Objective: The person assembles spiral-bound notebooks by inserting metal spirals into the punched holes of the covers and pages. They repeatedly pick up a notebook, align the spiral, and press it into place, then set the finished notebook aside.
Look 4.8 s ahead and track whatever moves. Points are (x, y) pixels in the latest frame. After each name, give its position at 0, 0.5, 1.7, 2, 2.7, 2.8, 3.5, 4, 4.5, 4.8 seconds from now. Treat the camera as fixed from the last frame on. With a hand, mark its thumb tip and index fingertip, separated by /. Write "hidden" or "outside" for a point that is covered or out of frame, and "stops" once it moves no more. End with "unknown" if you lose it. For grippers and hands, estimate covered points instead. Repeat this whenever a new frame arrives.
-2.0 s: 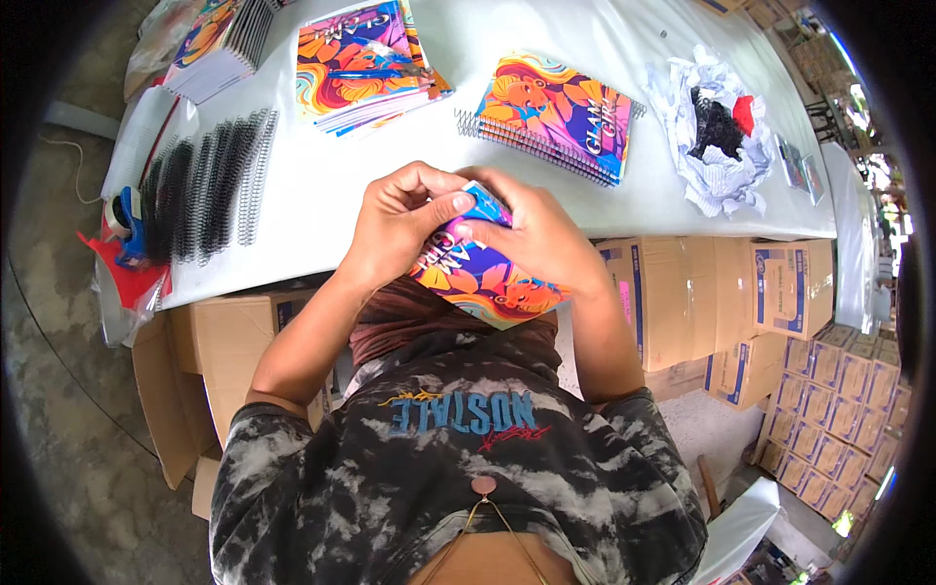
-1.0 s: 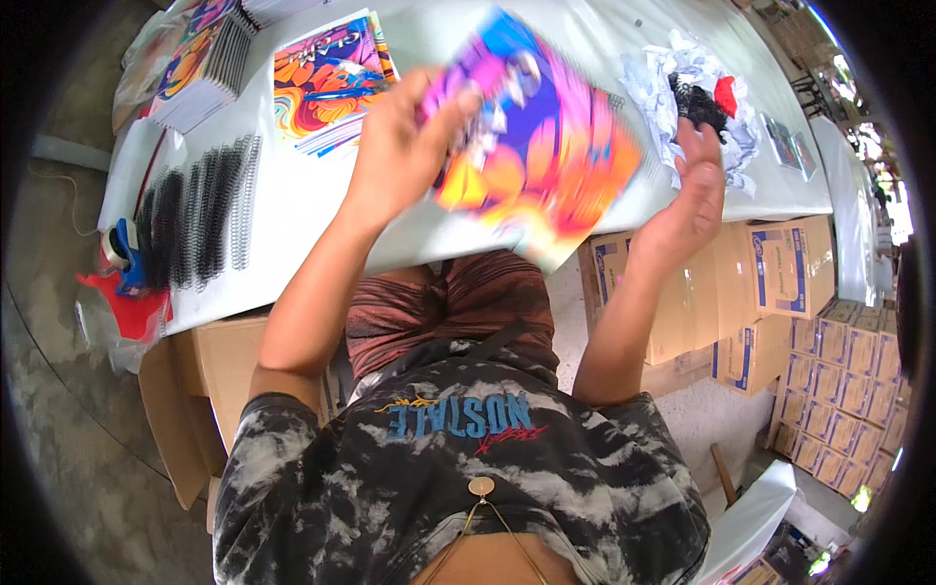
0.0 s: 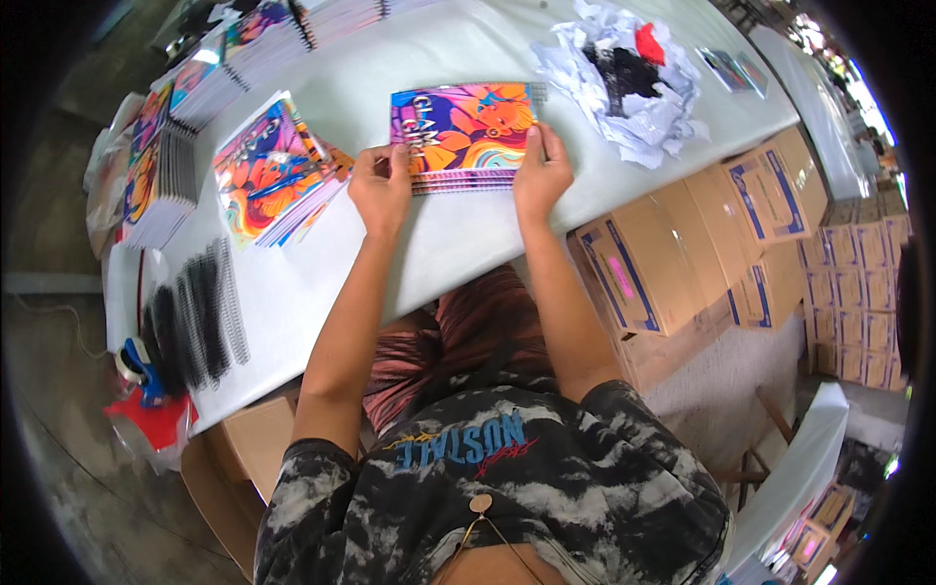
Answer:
colorful Glam Girl notebook: (269, 167) (260, 159) (374, 253) (368, 248) (373, 256) (376, 258) (360, 286) (383, 304) (367, 315) (372, 318)
black spiral coil: hidden hidden (243, 331) (244, 306) (258, 267) (269, 268) (245, 281) (257, 296) (228, 318) (229, 320)
left hand: (404, 148)/(396, 152) (271, 209)/(269, 195) (225, 265)/(239, 253) (257, 267)/(270, 273) (261, 268)/(255, 240) (266, 278)/(261, 244) (310, 294)/(224, 255) (376, 361)/(316, 299) (375, 345)/(296, 289) (349, 321)/(252, 265)
right hand: (537, 132)/(542, 126) (551, 142)/(585, 129) (419, 249)/(403, 226) (417, 244)/(399, 219) (419, 253)/(396, 237) (420, 256)/(394, 240) (403, 286)/(377, 272) (399, 310)/(375, 293) (387, 310)/(364, 293) (388, 315)/(361, 299)

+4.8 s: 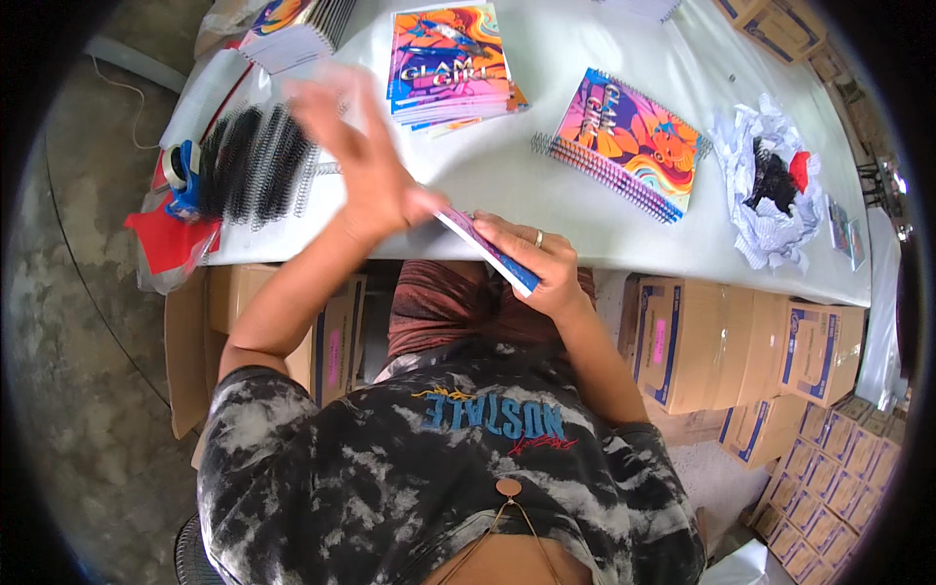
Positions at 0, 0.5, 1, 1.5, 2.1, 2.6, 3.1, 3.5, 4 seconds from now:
colorful Glam Girl notebook: (477, 246) (500, 239) (496, 213) (481, 232) (510, 247) (526, 222) (532, 218) (539, 228) (706, 133)
black spiral coil: (331, 168) (401, 159) (361, 131) (351, 144) (452, 153) (547, 173) (582, 187) (588, 216) (714, 224)
left hand: (454, 236)/(391, 129) (469, 285)/(450, 196) (507, 195)/(474, 147) (504, 226)/(466, 127) (538, 269)/(530, 146) (510, 178)/(523, 161) (527, 167)/(537, 154) (522, 188)/(531, 178) (607, 116)/(584, 75)
right hand: (495, 252)/(485, 222) (517, 232)/(509, 204) (515, 222)/(511, 189) (502, 239)/(486, 198) (492, 242)/(491, 195) (527, 208)/(550, 144) (549, 187)/(561, 171) (546, 208)/(574, 195) (768, 201)/(796, 200)

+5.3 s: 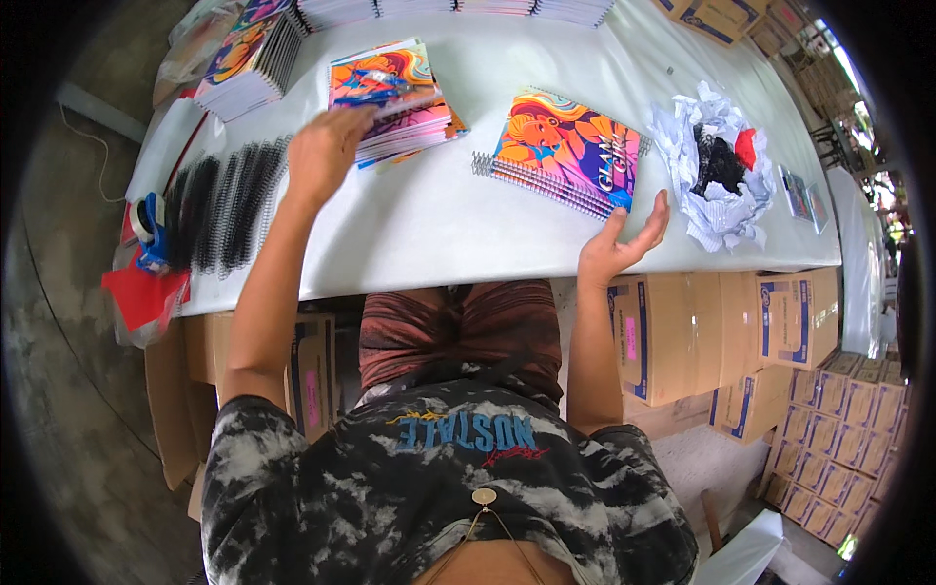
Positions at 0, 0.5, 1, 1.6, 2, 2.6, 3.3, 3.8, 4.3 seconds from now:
colorful Glam Girl notebook: (383, 85) (392, 157) (438, 212) (421, 216) (419, 211) (418, 209) (425, 211) (434, 215) (444, 217)
black spiral coil: hidden hidden hidden (264, 203) (238, 194) (289, 226) (290, 196) (346, 179) (338, 191)
left hand: (360, 125)/(366, 110) (380, 178)/(369, 133) (387, 235)/(389, 215) (269, 181)/(259, 182) (243, 191)/(240, 192) (339, 186)/(348, 170) (326, 175)/(330, 169) (337, 184)/(336, 159) (324, 201)/(322, 180)
right hand: (621, 206)/(657, 194) (441, 167)/(437, 139) (482, 231)/(485, 208) (485, 224)/(475, 197) (484, 223)/(479, 197) (485, 221)/(481, 196) (488, 217)/(481, 196) (483, 225)/(472, 203) (466, 242)/(453, 211)

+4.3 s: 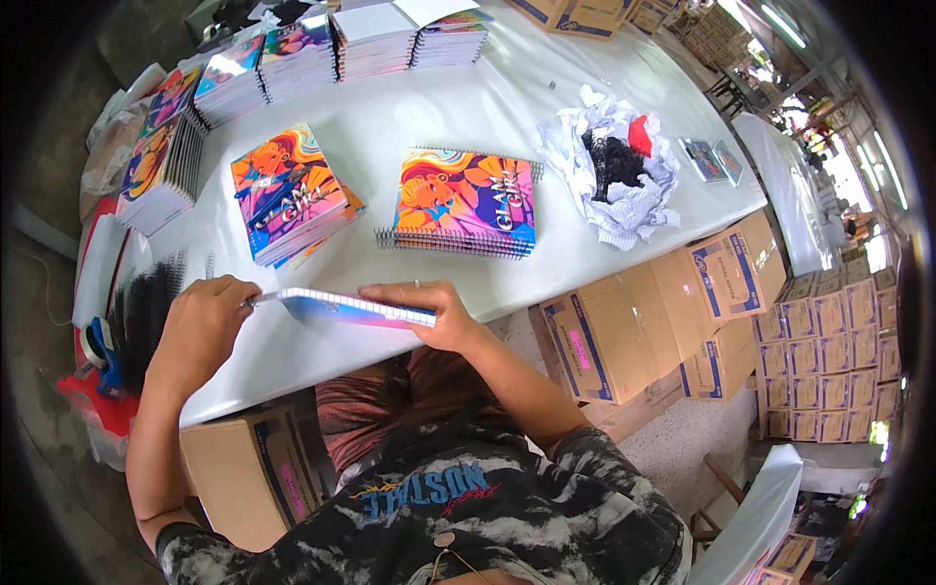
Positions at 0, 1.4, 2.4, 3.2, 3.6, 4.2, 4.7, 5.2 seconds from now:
colorful Glam Girl notebook: (355, 307) (376, 329) (371, 353) (347, 333) (348, 338) (358, 338) (310, 304) (364, 347)
black spiral coil: (260, 300) (259, 303) (285, 334) (201, 315) (301, 319) (314, 319) (276, 281) (357, 344)
left hand: (250, 311)/(243, 293) (317, 366)/(239, 329) (327, 366)/(218, 292) (326, 314)/(270, 286) (358, 362)/(301, 295) (380, 386)/(326, 311) (399, 388)/(359, 307) (400, 374)/(339, 286)
right hand: (386, 319)/(367, 293) (406, 334)/(391, 316) (390, 350)/(373, 332) (365, 332)/(347, 310) (373, 331)/(346, 317) (370, 338)/(339, 313) (371, 326)/(347, 299) (359, 342)/(337, 313)

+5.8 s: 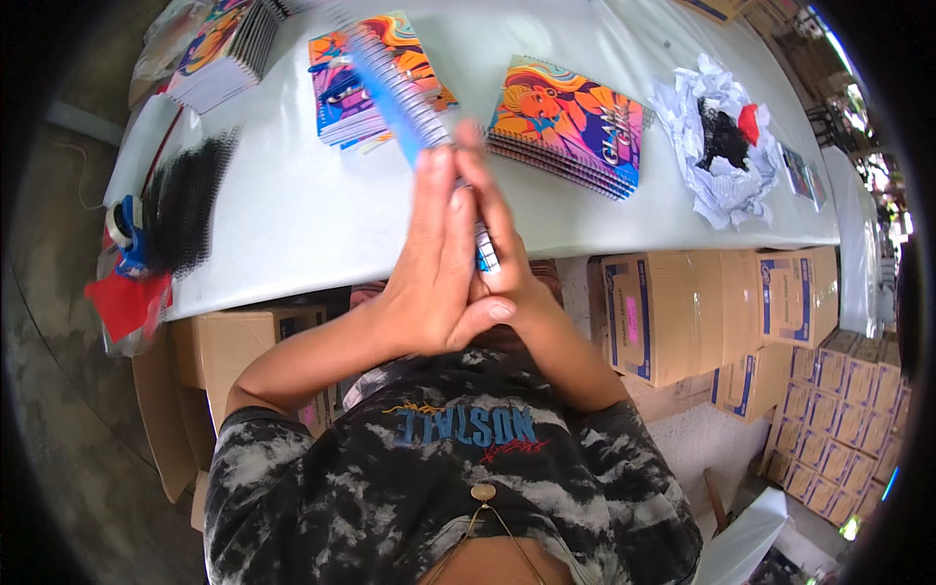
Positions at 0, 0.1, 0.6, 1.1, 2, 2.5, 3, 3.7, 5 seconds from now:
colorful Glam Girl notebook: (417, 132) (480, 160) (496, 218) (605, 92) (567, 110) stops
colorful Glam Girl notebook: (358, 76) (358, 76) (358, 76) (358, 76) (358, 76) (358, 76) (358, 76) (358, 76) (431, 176)
black spiral coil: (409, 99) (494, 190) (539, 169) (626, 27) (581, 67) stops
blue pen: (342, 61) (342, 61) (342, 61) (342, 61) (342, 61) (342, 61) (342, 61) (330, 59) (361, 46)
left hand: (505, 306)/(461, 189) (494, 264)/(478, 160) (486, 155)/(494, 140) (547, 41)/(515, 23) (478, 69)/(469, 71) unknown
right hand: (434, 270)/(447, 162) (438, 267)/(472, 127) (516, 179)/(529, 161) (718, 124)/(729, 111) (675, 166)/(689, 161) unknown

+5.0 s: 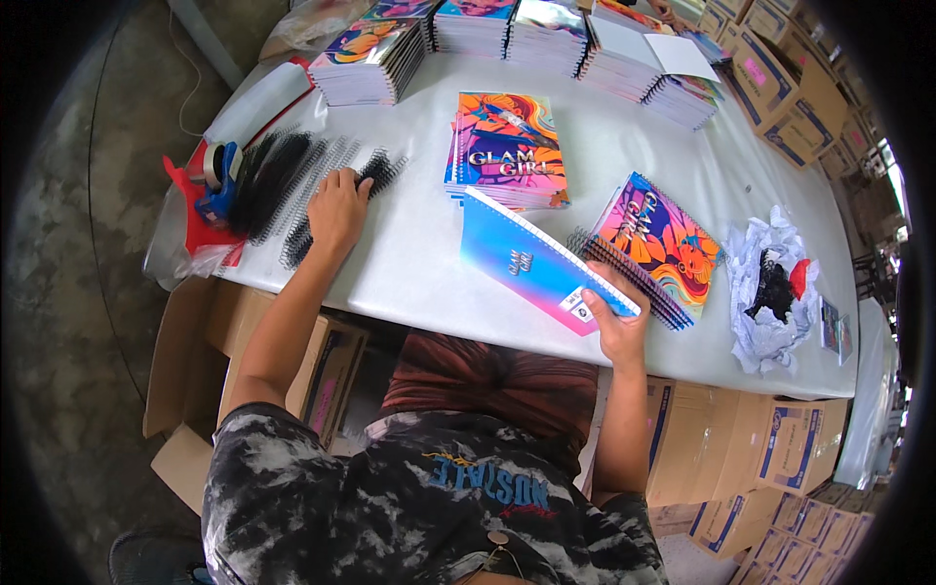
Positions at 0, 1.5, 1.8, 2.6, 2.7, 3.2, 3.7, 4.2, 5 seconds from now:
colorful Glam Girl notebook: (538, 263) (531, 264) (532, 267) (522, 280) (521, 281) (517, 283) (513, 311) (499, 315) (501, 308)
black spiral coil: (339, 205) (393, 228) (433, 190) (463, 213) (457, 207) (449, 207) (411, 214) (446, 242) (447, 229)
left hand: (370, 182)/(351, 181) (454, 176)/(444, 200) (448, 208)/(462, 179) (450, 219)/(464, 193) (457, 207)/(471, 183) (466, 233)/(480, 154) (466, 324)/(436, 229) (450, 317)/(411, 213) (487, 345)/(456, 209)
right hand: (586, 293)/(588, 267) (582, 291)/(579, 269) (577, 302)/(576, 278) (567, 313)/(563, 285) (567, 313)/(561, 286) (562, 319)/(559, 292) (545, 325)/(550, 301) (525, 333)/(529, 306) (532, 323)/(529, 299)

